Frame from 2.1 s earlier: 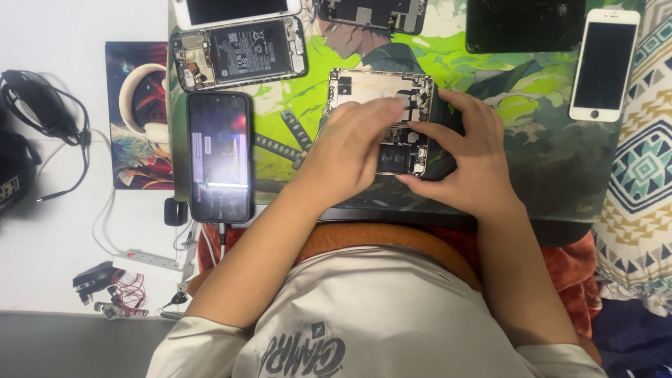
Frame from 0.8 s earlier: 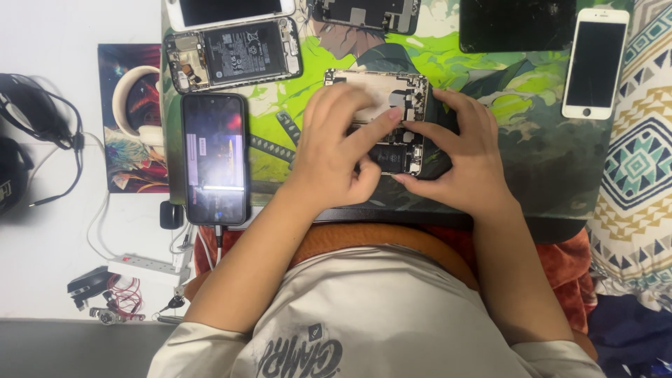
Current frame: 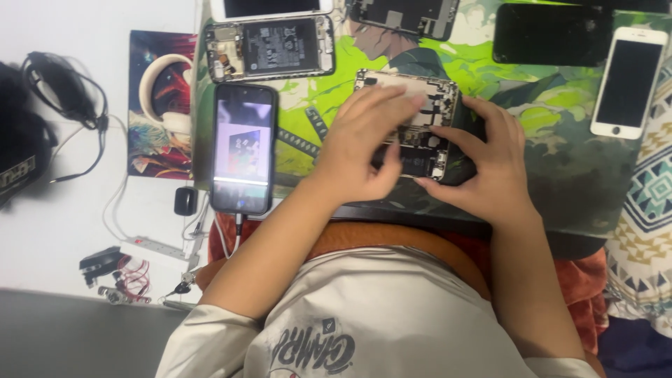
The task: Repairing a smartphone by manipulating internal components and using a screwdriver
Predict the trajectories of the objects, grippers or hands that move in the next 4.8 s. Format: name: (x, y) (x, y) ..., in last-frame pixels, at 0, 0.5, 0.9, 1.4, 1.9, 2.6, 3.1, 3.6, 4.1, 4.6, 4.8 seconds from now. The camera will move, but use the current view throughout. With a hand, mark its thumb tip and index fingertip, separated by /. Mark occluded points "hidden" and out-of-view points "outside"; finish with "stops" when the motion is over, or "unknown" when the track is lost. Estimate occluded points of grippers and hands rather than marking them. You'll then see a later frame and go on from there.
small silver precision screwdriver: (400, 119) (401, 111) (400, 110) (397, 108) (396, 132) hidden hidden (386, 105) (365, 94) (377, 97) (399, 107)
left hand: (389, 147)/(420, 105) (399, 124)/(408, 86) (400, 122)/(404, 84) (397, 121)/(399, 84) (392, 139)/(440, 122) (389, 142)/(433, 118) (395, 136)/(423, 116) (394, 118)/(381, 82) (379, 108)/(356, 73) (391, 111)/(373, 74) (404, 122)/(398, 87)
right hand: (421, 176)/(437, 131) (420, 175)/(435, 129) (419, 176)/(434, 128) (419, 176)/(434, 129) (420, 175)/(438, 129) (420, 175)/(436, 129) (420, 175)/(437, 130) (419, 175)/(437, 126) (398, 125)/(403, 127) (421, 161)/(434, 111) (415, 182)/(432, 127)

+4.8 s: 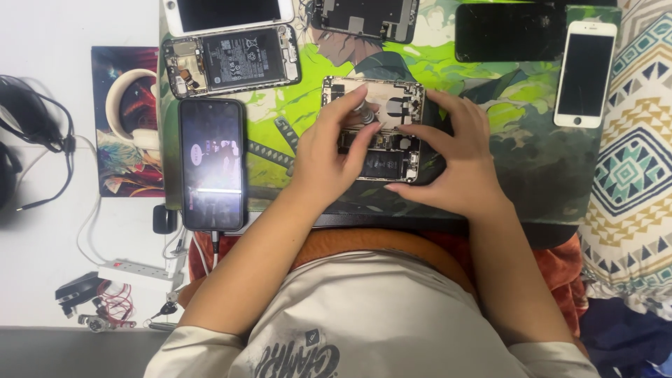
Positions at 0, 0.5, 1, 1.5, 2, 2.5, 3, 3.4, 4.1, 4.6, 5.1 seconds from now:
small silver precision screwdriver: (365, 112) (376, 114) (380, 115) (378, 113) (376, 111) (374, 109) (349, 98) (331, 91) (406, 134) hidden hidden
left hand: (372, 127)/(361, 93) (381, 128)/(376, 92) (383, 127)/(380, 94) (379, 154)/(424, 111) (379, 152)/(418, 116) (380, 123)/(373, 84) (361, 111)/(334, 75) (343, 101)/(311, 65) (409, 153)/(412, 115) (415, 156)/(431, 132) (400, 173)/(442, 149)
right hand: (390, 185)/(401, 129) (388, 181)/(400, 131) (388, 181)/(400, 129) (394, 173)/(402, 130) (392, 176)/(403, 130) (387, 183)/(402, 127) (378, 113)/(383, 118) (403, 137)/(411, 111) (398, 181)/(413, 130) (404, 176)/(417, 136) (399, 173)/(418, 136)

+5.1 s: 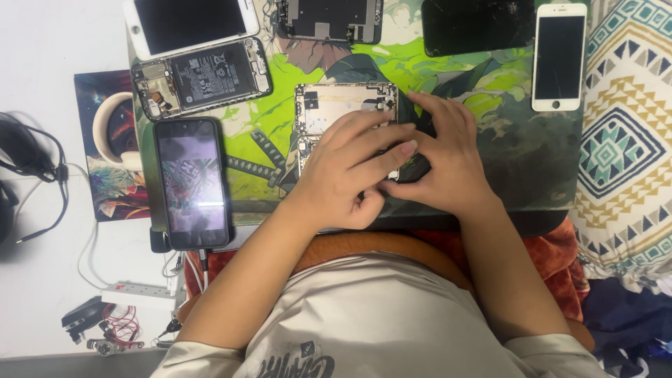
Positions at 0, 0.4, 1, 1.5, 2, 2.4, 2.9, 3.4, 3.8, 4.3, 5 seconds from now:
small silver precision screwdriver: hidden hidden hidden hidden (358, 119) (300, 104) (356, 119) (383, 156) (386, 157) (386, 160) hidden
left hand: (374, 177)/(411, 149) (374, 172)/(405, 156) (369, 175)/(402, 152) (388, 169)/(412, 145) (369, 136)/(348, 96) (315, 110)/(269, 84) (367, 135)/(348, 97) (385, 168)/(387, 136) (388, 171)/(390, 139) (389, 174)/(392, 145) (370, 198)/(404, 179)
right hand: (379, 174)/(394, 136) (383, 171)/(386, 133) (383, 174)/(386, 133) (384, 172)/(397, 137) (375, 168)/(387, 138) (352, 121)/(352, 121) (379, 187)/(381, 128) (386, 185)/(389, 133) (390, 182)/(389, 134) (388, 183)/(385, 135) (396, 172)/(381, 137)

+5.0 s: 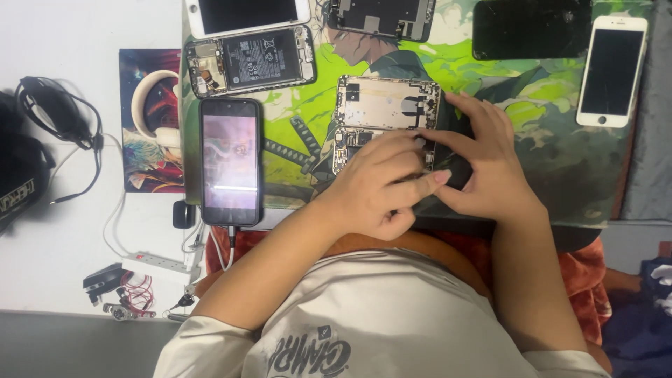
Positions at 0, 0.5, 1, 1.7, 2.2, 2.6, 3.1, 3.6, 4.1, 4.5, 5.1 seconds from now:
small silver precision screwdriver: hidden hidden (425, 168) (387, 126) (355, 107) (425, 142) (424, 135) (433, 141) (426, 133) (420, 127) (413, 118)
left hand: (406, 193)/(447, 177) (406, 196)/(450, 183) (423, 177)/(435, 156) (398, 143)/(377, 104) (371, 118)/(332, 85) (435, 156)/(436, 122) (430, 147)/(432, 114) (437, 150)/(447, 121) (417, 163)/(468, 141) (421, 168)/(468, 143) (417, 133)/(416, 90)
right hand: (432, 171)/(421, 135) (432, 171)/(427, 137) (425, 181)/(423, 134) (404, 155)/(413, 153) (406, 184)/(421, 121) (412, 186)/(429, 134) (412, 184)/(430, 133) stops

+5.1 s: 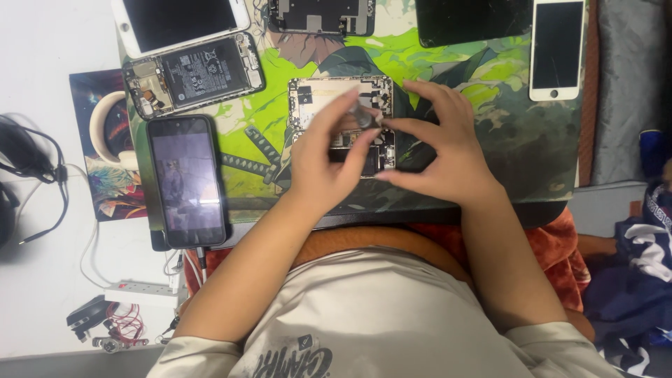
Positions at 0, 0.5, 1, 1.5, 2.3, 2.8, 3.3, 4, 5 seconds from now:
small silver precision screwdriver: (361, 116) (294, 98) (368, 125) (387, 137) hidden hidden hidden (312, 109) (384, 130)
left hand: (370, 130)/(357, 87) (314, 110)/(268, 77) (379, 145)/(369, 106) (391, 154)/(392, 119) (379, 176)/(420, 160) (376, 176)/(412, 150) (389, 161)/(405, 139) (324, 118)/(289, 92) (387, 144)/(385, 112)
right hand: (377, 176)/(386, 126) (353, 118)/(350, 112) (379, 177)/(382, 126) (379, 173)/(384, 128) (390, 163)/(382, 130) (384, 167)/(386, 131) (383, 167)/(380, 128) (363, 127)/(357, 118) (378, 176)/(389, 131)

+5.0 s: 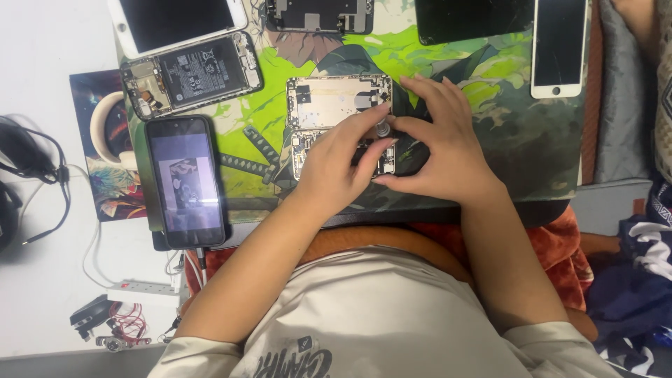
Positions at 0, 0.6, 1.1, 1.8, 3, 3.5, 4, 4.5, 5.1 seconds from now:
small silver precision screwdriver: (382, 128) hidden hidden (373, 125) hidden hidden hidden (392, 137) (367, 119)
left hand: (386, 143)/(384, 111) (383, 165)/(422, 144) (383, 168)/(417, 143) (377, 138)/(372, 107) (371, 166)/(411, 124) (376, 163)/(414, 135) (380, 162)/(402, 131) (388, 146)/(404, 118) (373, 134)/(362, 98)
right hand: (377, 175)/(388, 129) (386, 169)/(385, 132) (389, 170)/(398, 88) (376, 178)/(379, 123) (380, 169)/(387, 117) (380, 169)/(389, 128) (382, 166)/(389, 129) (378, 167)/(386, 121) (380, 140)/(385, 138)

